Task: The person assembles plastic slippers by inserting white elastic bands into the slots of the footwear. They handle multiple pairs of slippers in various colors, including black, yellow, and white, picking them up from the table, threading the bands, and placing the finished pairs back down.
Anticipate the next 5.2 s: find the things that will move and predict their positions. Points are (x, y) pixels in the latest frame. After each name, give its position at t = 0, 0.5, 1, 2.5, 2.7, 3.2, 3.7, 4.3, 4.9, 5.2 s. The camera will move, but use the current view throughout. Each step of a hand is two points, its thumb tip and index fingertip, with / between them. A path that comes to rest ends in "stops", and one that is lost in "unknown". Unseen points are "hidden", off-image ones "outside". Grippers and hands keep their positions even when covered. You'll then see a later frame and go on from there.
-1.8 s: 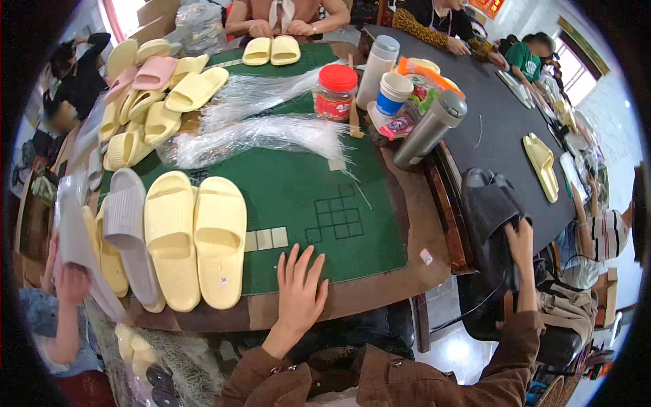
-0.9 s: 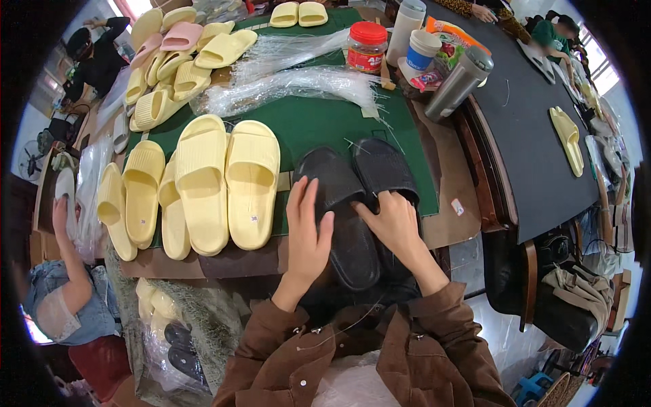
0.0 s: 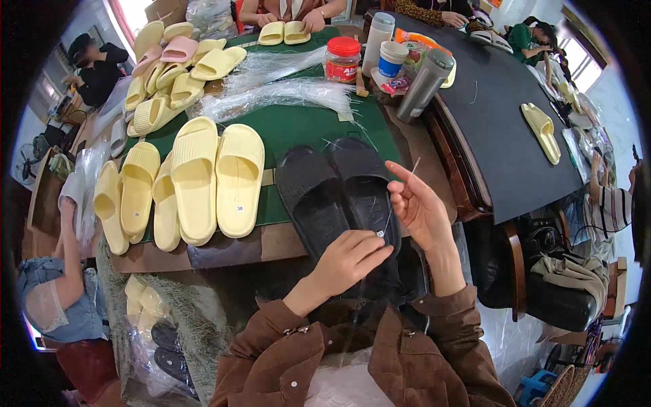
black slipper: (315, 203) (315, 203) (315, 203) (312, 196) (311, 197) (311, 199) (312, 197) (329, 196) (320, 200) (319, 198)
black slipper with size sticker: (365, 193) (365, 193) (365, 193) (365, 193) (365, 193) (365, 193) (365, 193) (380, 206) (374, 204) (374, 204)
thin clear plastic string: (395, 206) (375, 217) (378, 268) (402, 143) (420, 237) (439, 228) (432, 231) (431, 235) (413, 226) (371, 206)
left hand: (376, 257)/(392, 244) (313, 231)/(326, 217) (323, 237)/(318, 228) (360, 194)/(332, 185) (353, 195)/(325, 184) (350, 195)/(324, 184) (350, 197)/(327, 188) (364, 201)/(348, 197) (340, 210)/(327, 191) (336, 203)/(330, 194)
right hand: (415, 176)/(392, 165) (435, 188)/(429, 185) (414, 203)/(408, 197) (435, 167)/(432, 167) (452, 216)/(446, 220) (448, 228)/(438, 227) (443, 233)/(435, 225) (456, 243)/(446, 230) (429, 227)/(424, 207) (371, 223)/(369, 207)

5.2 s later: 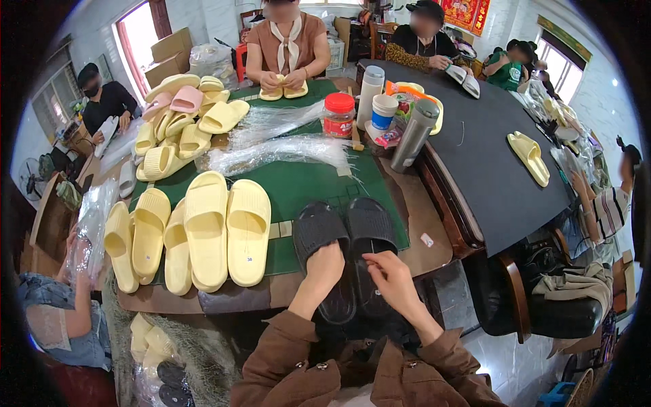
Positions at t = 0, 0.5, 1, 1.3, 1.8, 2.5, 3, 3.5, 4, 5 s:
black slipper: (322, 249) (325, 253) (322, 259) (321, 260) (327, 255) (328, 257) (329, 256) (326, 255) (328, 256) (335, 275)
black slipper with size sticker: (373, 249) (373, 251) (373, 254) (374, 254) (376, 251) (376, 250) (374, 249) (377, 264) stops
thin clear plastic string: (371, 254) hidden hidden hidden hidden hidden hidden (376, 206) (354, 205) (342, 196)
left hand: (338, 253)/(332, 245) (340, 246)/(337, 239) (345, 260)/(336, 259) (353, 266)/(329, 266) (374, 260)/(344, 234) (367, 249)/(336, 220) (364, 252)/(335, 226) (368, 246)/(338, 233) (367, 246)/(332, 218) (338, 237)/(338, 229)
right hand: (372, 269)/(369, 255) (362, 248)/(363, 237) (356, 226)/(355, 201) (355, 223)/(353, 201) (353, 223)/(353, 199) (357, 230)/(356, 207) (364, 248)/(366, 250) (380, 199)/(388, 195) (358, 190)/(358, 191) (346, 185)/(350, 188)

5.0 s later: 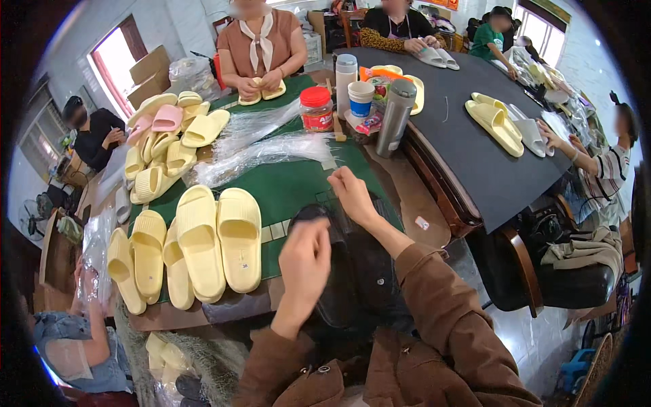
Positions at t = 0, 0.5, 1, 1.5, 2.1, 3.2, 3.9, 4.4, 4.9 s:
left hand: (328, 232)/(326, 223) (325, 186)/(330, 189) (315, 185)/(318, 187) (321, 190)/(321, 193) (322, 190)/(320, 193) (323, 189)/(324, 193) (319, 191)/(321, 193) (346, 203)/(331, 190) (347, 240)/(348, 205)
right hand: (331, 177)/(336, 179) (328, 180)/(332, 179) (333, 183)/(333, 180) (332, 189)/(333, 186) (330, 190)/(333, 186) (333, 188)/(334, 186) (332, 185)/(333, 180) (481, 139)/(478, 135) (482, 127)/(492, 124)

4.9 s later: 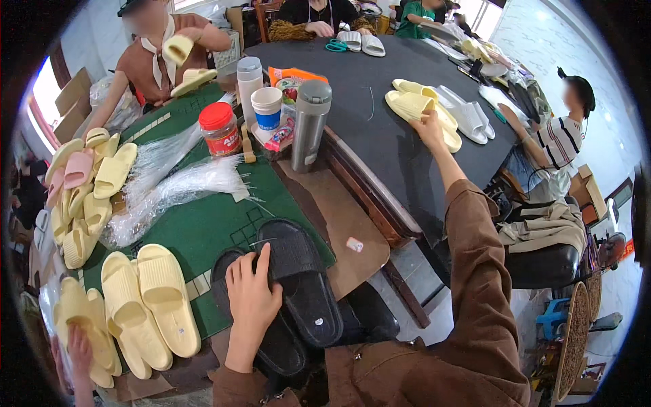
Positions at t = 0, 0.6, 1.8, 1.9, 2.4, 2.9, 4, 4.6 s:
black slipper: (259, 315) (237, 309) (228, 308) (224, 309) (225, 312) (204, 321) (155, 341) (155, 341)
black slipper with size sticker: (299, 282) (299, 282) (299, 282) (299, 282) (275, 269) (241, 279) (177, 317) (177, 317)
yellow slipper: (420, 117) (403, 164) (404, 161) (401, 172) (344, 255) (286, 275) (257, 280) (257, 278)
yellow slipper with size sticker: (421, 95) (421, 95) (392, 127) (398, 137) (349, 214) (299, 255) (291, 251) (292, 245)
left hand: (274, 282)/(265, 246) (231, 269)/(222, 236) (237, 266)/(226, 234) (241, 265)/(229, 234) (245, 264)/(235, 235) (213, 267)/(203, 241) unknown
right hand: (410, 117)/(422, 111) (419, 182)/(424, 176) (417, 141)/(408, 120) (418, 154)/(406, 131) (370, 230)/(351, 203) (306, 252)/(292, 229) (273, 257)/(260, 235) (271, 255)/(258, 234)

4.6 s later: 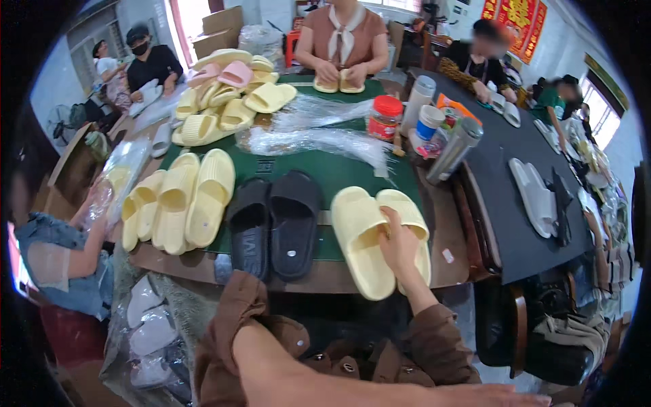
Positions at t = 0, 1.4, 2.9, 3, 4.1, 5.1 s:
yellow slipper: (362, 241) (350, 247) stops
yellow slipper with size sticker: (408, 229) (388, 244) stops
thin clear plastic string: hidden hidden hidden hidden (366, 191) (379, 183)
left hand: outside/(554, 390) (357, 232)/(358, 210) (357, 187)/(357, 185) (359, 186)/(360, 184) (359, 192)/(359, 190) (361, 192)/(358, 194)
right hand: (383, 231)/(384, 208) (388, 240)/(388, 217) (599, 336)/(567, 369) (586, 310)/(557, 343) (370, 186)/(370, 186) (392, 167)/(393, 164)

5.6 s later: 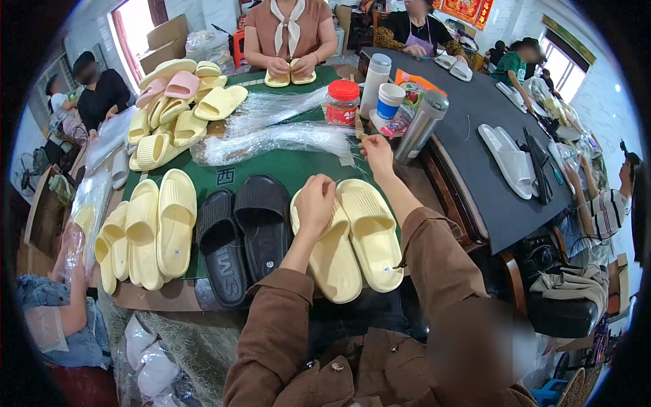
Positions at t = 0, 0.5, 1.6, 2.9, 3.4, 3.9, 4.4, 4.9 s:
thin clear plastic string: (349, 161) (353, 161) (363, 185) (357, 296) (338, 287) (353, 243) (355, 236) hidden
left hand: (331, 184)/(329, 185) (332, 183)/(329, 184) (331, 181)/(330, 172) (345, 277)/(340, 277) (336, 270)/(329, 266) (347, 238)/(336, 226) (345, 242)/(339, 220) (397, 390)/(483, 344)
right hand: (364, 138)/(363, 140) (386, 129)/(386, 131) (376, 173)/(373, 175) (373, 318)/(368, 309) (358, 312)/(354, 304) (360, 250)/(362, 245) (359, 241)/(364, 238) (358, 240)/(364, 237)

